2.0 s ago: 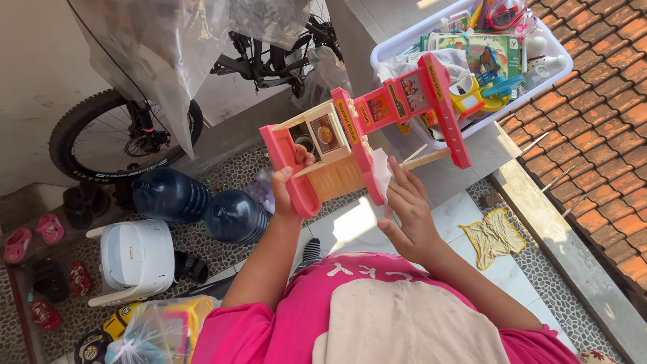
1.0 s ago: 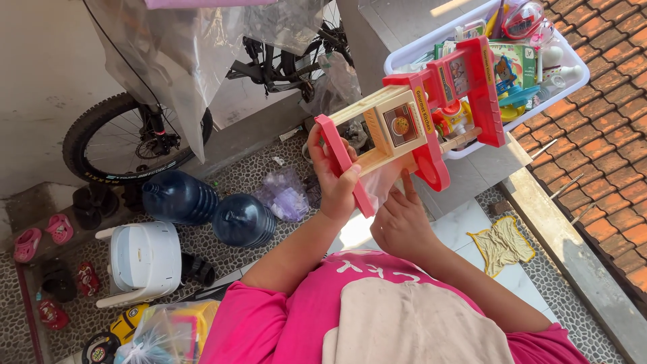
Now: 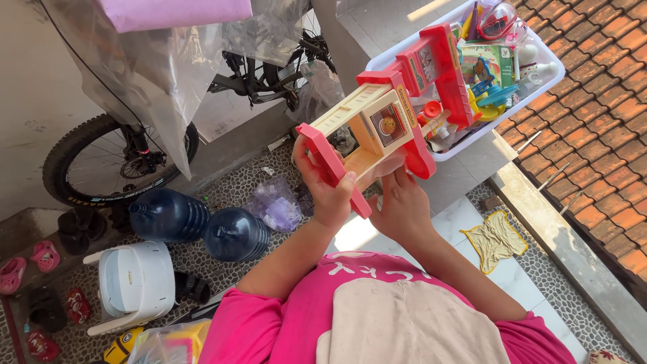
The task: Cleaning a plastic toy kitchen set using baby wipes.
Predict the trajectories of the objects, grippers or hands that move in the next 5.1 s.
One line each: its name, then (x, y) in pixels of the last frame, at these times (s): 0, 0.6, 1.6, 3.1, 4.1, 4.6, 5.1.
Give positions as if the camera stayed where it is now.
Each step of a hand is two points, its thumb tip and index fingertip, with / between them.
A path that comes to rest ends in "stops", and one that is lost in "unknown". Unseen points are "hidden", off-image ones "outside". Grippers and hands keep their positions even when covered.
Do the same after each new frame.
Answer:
pink toy kitchen set: (399, 109) (400, 111) (391, 107) (399, 126) (400, 143) (395, 144) (407, 163)
white baby wipe: (384, 170) (394, 180) (376, 170) (403, 160) (387, 151) (423, 168) (417, 140)
left hand: (352, 175)/(308, 135) (338, 171)/(297, 127) (333, 171)/(296, 130) (365, 192)/(342, 148) (370, 201)/(367, 173) (361, 202)/(357, 176) (363, 207)/(357, 171)
right hand: (375, 200)/(384, 158) (386, 218)/(389, 181) (352, 223)/(365, 171) (374, 208)/(392, 170) (373, 227)/(388, 168) (421, 183)/(422, 172) (421, 174)/(420, 152)

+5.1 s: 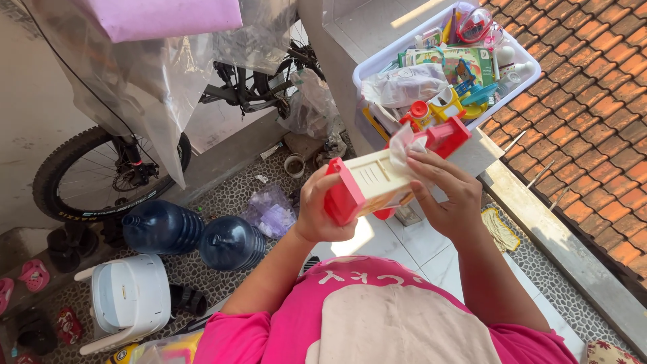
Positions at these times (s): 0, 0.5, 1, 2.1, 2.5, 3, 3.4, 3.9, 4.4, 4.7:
pink toy kitchen set: (396, 170) (398, 155) (401, 154) (394, 147) (400, 148) (382, 139) (382, 143) (377, 146) (368, 143) (381, 158)
white baby wipe: (405, 148) (414, 165) (401, 165) hidden hidden (406, 163) (403, 208) (401, 194) (425, 212) (399, 209)
left hand: (355, 214)/(348, 179) (340, 192)/(316, 144) (350, 200)/(327, 152) (368, 207)/(344, 168) (365, 204)/(343, 163) (311, 164)/(296, 135) (296, 169)/(312, 151) (283, 167)/(313, 166) (277, 164)/(304, 138) (299, 168)/(329, 145)
right hand: (411, 180)/(409, 159) (411, 189)/(410, 172) (402, 181)/(398, 172) (372, 227)/(360, 211) (380, 222)/(365, 206) (401, 201)/(409, 165) (385, 225)/(403, 207) (384, 233)/(400, 210) (438, 217)/(446, 207) (407, 207)/(397, 196)

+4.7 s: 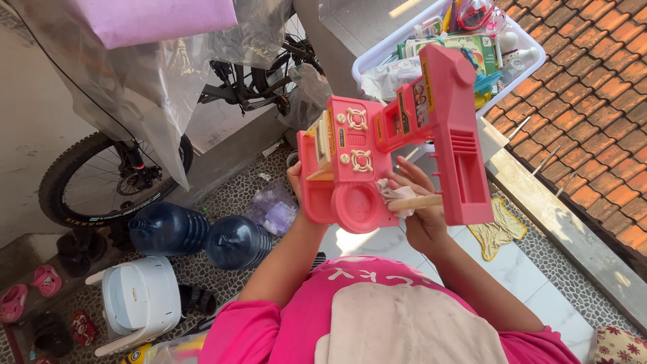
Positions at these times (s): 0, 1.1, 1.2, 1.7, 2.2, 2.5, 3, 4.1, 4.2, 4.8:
pink toy kitchen set: (379, 147) (397, 162) (400, 169) (411, 186) (405, 128) (419, 126) (433, 123) (419, 108) (419, 107) (412, 118)
white baby wipe: (397, 197) (399, 203) (401, 210) (393, 205) (433, 200) (407, 193) (380, 185) (400, 168) (406, 162) (366, 192)
left hand: (296, 160)/(325, 135) (314, 159)/(347, 145) (317, 158)/(352, 147) (330, 164)/(366, 153) (334, 147)/(359, 134) (339, 149)/(349, 137) (354, 162)/(341, 126) (361, 166)/(325, 129) (359, 166)/(323, 129) (334, 168)/(325, 132)
right hand: (406, 195)/(395, 185) (400, 209)/(394, 207) (407, 207)/(409, 204) (401, 201)/(399, 181) (432, 213)/(430, 211) (414, 206)/(409, 193) (392, 216)/(383, 192) (393, 208)/(416, 162) (395, 200)/(419, 154) (375, 233)/(364, 194)

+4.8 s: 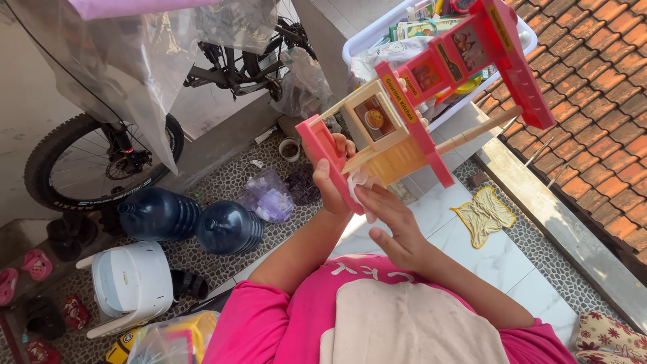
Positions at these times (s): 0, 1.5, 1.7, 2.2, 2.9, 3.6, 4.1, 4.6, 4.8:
pink toy kitchen set: (409, 113) (404, 115) (407, 114) (422, 119) (411, 130) (435, 159) (408, 152) (408, 142) (405, 140)
white baby wipe: (361, 189) (388, 188) (403, 170) (429, 162) (465, 151) (489, 156) (508, 160) (446, 159) (410, 175)
left hand: (329, 164)/(320, 127) (352, 164)/(313, 129) (366, 170)/(313, 122) (408, 193)/(363, 140) (396, 208)/(412, 201) (367, 174)/(358, 120) (365, 162)/(372, 139) (378, 171)/(362, 139) (377, 174)/(359, 141)
right hand: (370, 230)/(360, 191) (391, 207)/(396, 199) (416, 189)/(414, 169) (392, 189)/(386, 176) (453, 175)/(462, 142) (453, 189)/(473, 169) (485, 192)/(511, 158) (385, 204)/(432, 159) (368, 218)/(402, 169)

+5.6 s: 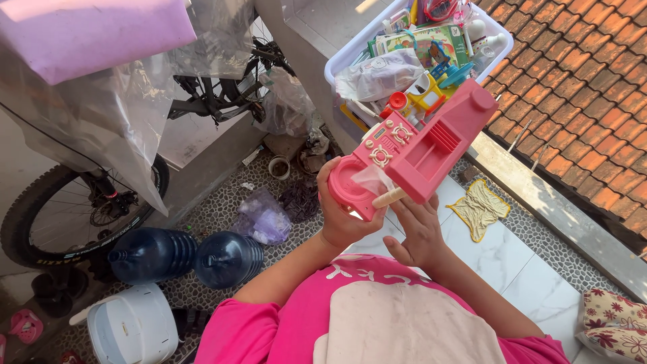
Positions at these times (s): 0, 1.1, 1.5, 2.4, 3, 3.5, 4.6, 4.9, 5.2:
pink toy kitchen set: (399, 154) (371, 170) (367, 173) (409, 163) (450, 161) (497, 189) (524, 292) (561, 332) outside
white baby wipe: (372, 182) (426, 168) (426, 167) (494, 165) (511, 168) (571, 197) (610, 326) outside outside
left hand: (383, 209)/(337, 160) (352, 199)/(326, 156) (347, 204)/(325, 168) (382, 196)/(354, 155) (422, 197)/(400, 152) (466, 216)/(454, 164) (480, 291)/(506, 243) (510, 323)/(551, 284) outside/(620, 344)
right hand: (385, 234)/(387, 193) (401, 238)/(422, 171) (394, 218)/(413, 171) (467, 200)/(489, 169) (493, 224)/(496, 172) (563, 249)/(558, 204) (586, 350)/(598, 334) outside outside

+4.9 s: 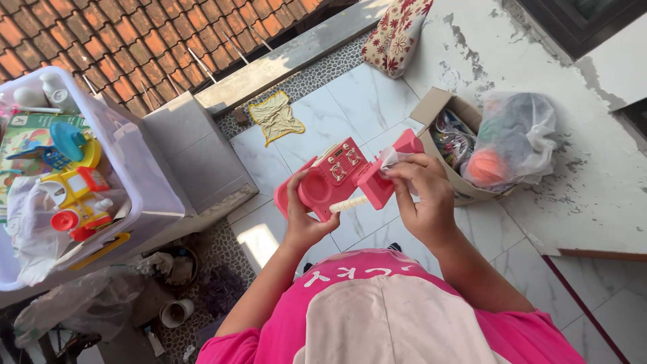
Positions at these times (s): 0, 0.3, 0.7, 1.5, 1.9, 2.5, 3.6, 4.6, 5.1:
pink toy kitchen set: (349, 175) (404, 145) (456, 126) (485, 69) (493, 65) (502, 65) (501, 34) (499, 40) (505, 43)
white baby wipe: (389, 159) (457, 157) (502, 100) (469, 81) (466, 59) (477, 59) (485, 58) (476, 48) (473, 34)
left hand: (337, 212)/(308, 169) (385, 179)/(364, 131) (436, 150)/(422, 104) (452, 91)/(447, 44) (458, 90)/(463, 35) (462, 84)/(478, 34) (458, 54)/(456, 16) (465, 55)/(453, 26) (462, 54)/(456, 34)
right hand: (395, 179)/(391, 171) (470, 164)/(470, 161) (509, 110)/(519, 86) (485, 87)/(499, 81) (472, 71)/(474, 56) (479, 73)/(481, 59) (493, 66)/(496, 54) (478, 56)/(480, 46) (476, 42)/(485, 33)

